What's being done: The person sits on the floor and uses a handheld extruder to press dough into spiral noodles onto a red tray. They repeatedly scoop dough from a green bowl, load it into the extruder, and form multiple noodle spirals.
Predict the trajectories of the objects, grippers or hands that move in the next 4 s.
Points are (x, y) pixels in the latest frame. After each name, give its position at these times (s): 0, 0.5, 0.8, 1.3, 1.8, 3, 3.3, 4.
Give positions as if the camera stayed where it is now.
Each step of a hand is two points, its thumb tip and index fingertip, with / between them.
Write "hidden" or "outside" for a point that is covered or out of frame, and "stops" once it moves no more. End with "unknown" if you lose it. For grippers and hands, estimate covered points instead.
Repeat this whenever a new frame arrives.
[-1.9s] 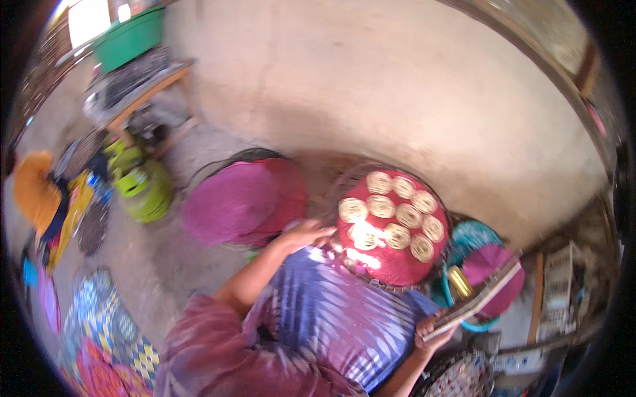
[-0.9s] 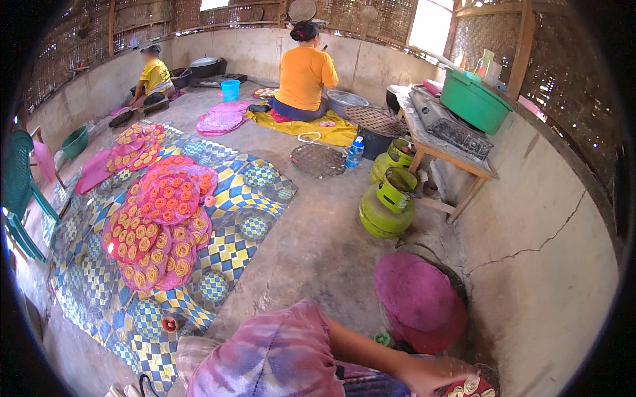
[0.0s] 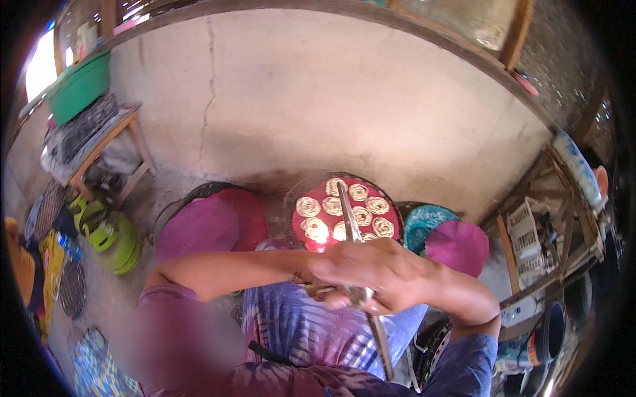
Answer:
metal extruder body with brass barrel: (362, 278) (293, 234) (323, 234) (278, 231) (259, 235) (253, 226) (226, 224) (195, 203)
wooden extruder plunger: (366, 290) (451, 256) (401, 243) (307, 305) (291, 303) (286, 264) (266, 265) (231, 256)
left hand: (352, 298)/(345, 300) (312, 250)/(315, 237) (327, 232)/(331, 215) (279, 238)/(277, 242) (266, 235)/(267, 238) (276, 236)/(267, 218) (242, 237)/(234, 223) (206, 217)/(205, 210)
right hand: (343, 294)/(326, 256) (505, 217)/(510, 210) (453, 251)/(445, 246) (351, 326)/(323, 304) (338, 312)/(327, 300) (454, 253)/(455, 243) (445, 284)/(448, 281) (449, 282)/(450, 283)

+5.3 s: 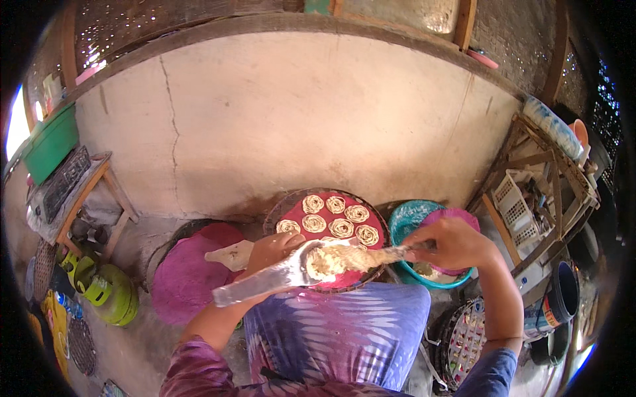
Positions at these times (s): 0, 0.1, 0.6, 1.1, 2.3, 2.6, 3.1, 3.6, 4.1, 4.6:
metal extruder body with brass barrel: (316, 263) (304, 258) (262, 266) (236, 252) (261, 250) (231, 251) (194, 253) (310, 305) (325, 326) (344, 247)
wooden extruder plunger: (235, 256) (227, 268) (197, 287) (246, 300) (239, 293) (238, 292) (287, 322) (396, 294) (337, 308) (361, 226)
wooden-handled dough spatula: (383, 256) (348, 247) (302, 269) (297, 253) (308, 289) (408, 237) (450, 279) stops
left hand: (309, 266)/(307, 242) (305, 269)/(304, 243) (265, 272)/(257, 254) (255, 260)/(243, 236) (273, 256)/(264, 239) (247, 258)/(234, 239) (211, 268)/(211, 268) (315, 308)/(325, 287) (341, 352)/(357, 329) (288, 177)/(319, 178)
right hand: (412, 258)/(406, 246) (387, 254)/(378, 240) (358, 277)/(341, 262) (360, 262)/(345, 245) (333, 310)/(323, 300) (421, 274)/(416, 270) (394, 301)/(377, 291) (416, 294)/(385, 281) (362, 340)/(352, 295) (395, 239)/(377, 271)

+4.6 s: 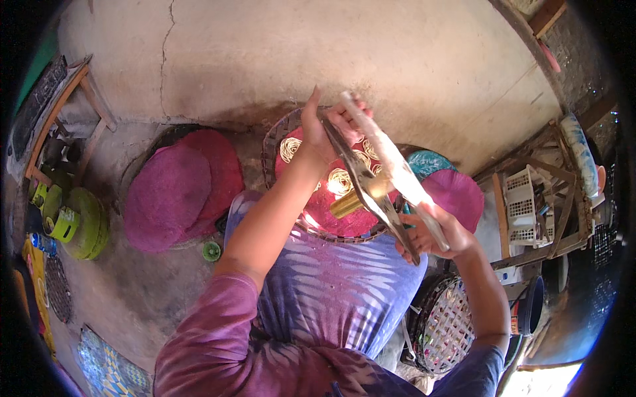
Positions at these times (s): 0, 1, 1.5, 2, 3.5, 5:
metal extruder body with brass barrel: (368, 192) (372, 193) (383, 191) (407, 194) (449, 235) (441, 229)
wooden extruder plunger: (395, 172) (388, 180) (403, 181) (431, 196) (461, 240) (455, 239)
round pink mat: (170, 196) (170, 196) (170, 196) (170, 196) (188, 169) (343, 171)
left hand: (313, 87)/(356, 97) (321, 102)/(341, 114) (349, 187)/(358, 170) (337, 204)/(338, 178) (184, 133)/(201, 105) (313, 207)/(303, 168)
right hand: (430, 200)/(394, 228) (416, 212)/(408, 236) (428, 223)/(409, 240) (435, 237)/(407, 239) (447, 268)/(425, 250) (445, 266)/(422, 249)

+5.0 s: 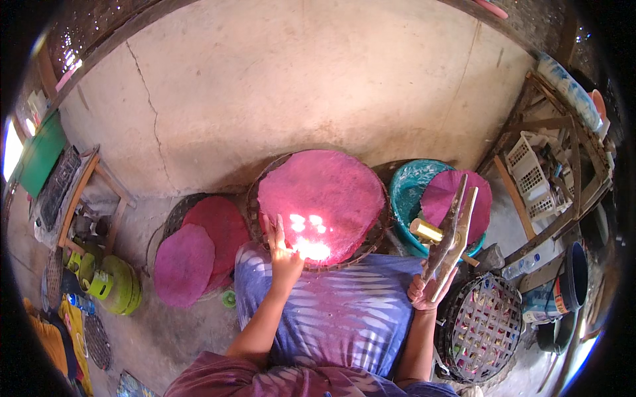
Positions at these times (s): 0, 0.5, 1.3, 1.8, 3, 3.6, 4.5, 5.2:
metal extruder body with brass barrel: (441, 234) (332, 242) (323, 211) (340, 217) (417, 233) (416, 233) (391, 227) (355, 206)
wooden extruder plunger: (458, 239) (361, 220) (329, 195) (350, 203) (436, 236) (436, 236) (415, 220) (364, 193)
left hand: (300, 244)/(278, 213) (269, 129)/(331, 125) (250, 142)/(268, 152) (272, 146)/(306, 149) (290, 233)/(295, 224) (293, 231)/(295, 223) (323, 144)/(343, 138) (291, 138)/(308, 153)
right hand: (457, 270)/(424, 260) (403, 261)/(364, 270) (362, 215)/(370, 240) (388, 224)/(383, 247) (441, 263)/(404, 263) (440, 264)/(405, 263) (434, 251)/(396, 263) (395, 194)/(399, 233)

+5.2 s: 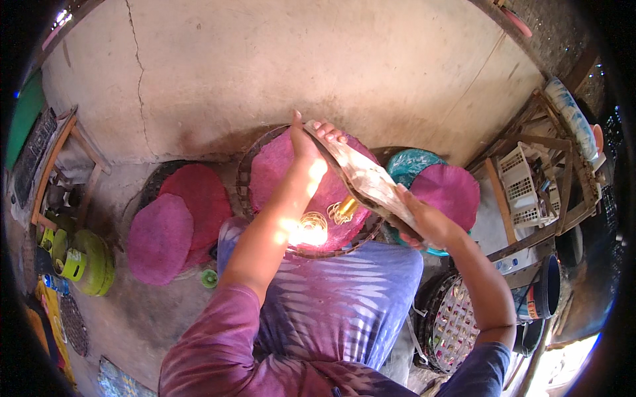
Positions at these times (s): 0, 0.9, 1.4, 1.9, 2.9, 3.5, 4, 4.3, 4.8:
metal extruder body with brass barrel: (359, 192) (381, 192) (395, 193) (441, 244) (444, 246) (445, 245) (443, 247) (378, 230) (401, 253)
wooden extruder plunger: (370, 179) (393, 182) (410, 189) (451, 250) (453, 251) (455, 250) (454, 251) (397, 223) (416, 259)
left hand: (294, 109)/(312, 128) (353, 161)/(361, 187) (344, 207)/(350, 194) (352, 270)/(357, 269) (262, 201)/(275, 193) (272, 197)/(279, 192) (227, 247)/(213, 239) (272, 273)/(262, 236) (438, 334)/(463, 314)
right hand: (403, 185)/(401, 225) (422, 199)/(410, 228) (431, 215)/(411, 235) (439, 271)/(415, 271) (441, 268)/(419, 268) (439, 269)/(419, 270) (440, 271)/(419, 269) (403, 267)/(375, 267) (398, 323)/(396, 322)

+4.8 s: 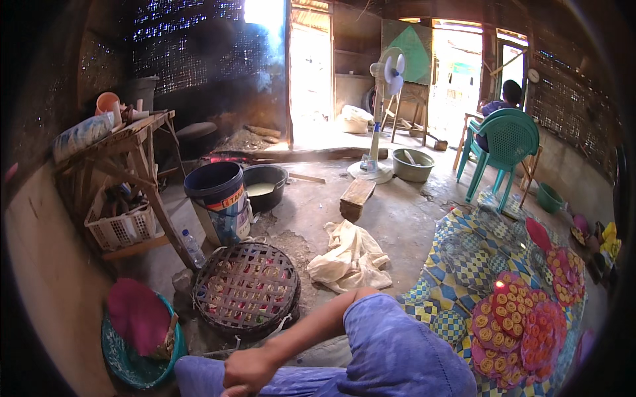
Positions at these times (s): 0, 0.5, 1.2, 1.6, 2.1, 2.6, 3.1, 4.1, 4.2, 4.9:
wooden extruder plunger: (176, 382) (201, 383) (167, 369) outside outside outside outside hidden hidden hidden
wooden-handled dough spatula: (171, 332) (171, 332) (171, 332) (171, 332) (171, 332) hidden hidden (165, 343) (167, 344) (137, 354)
left hand: (224, 371)/(198, 351) (244, 369)/(230, 352) outside unknown
right hand: (233, 396)/(239, 390) outside (150, 308)/(151, 307) outside outside (159, 364)/(138, 383) (172, 393)/(154, 389) (167, 328)/(169, 326) (168, 328)/(170, 326) (144, 327)/(144, 327)

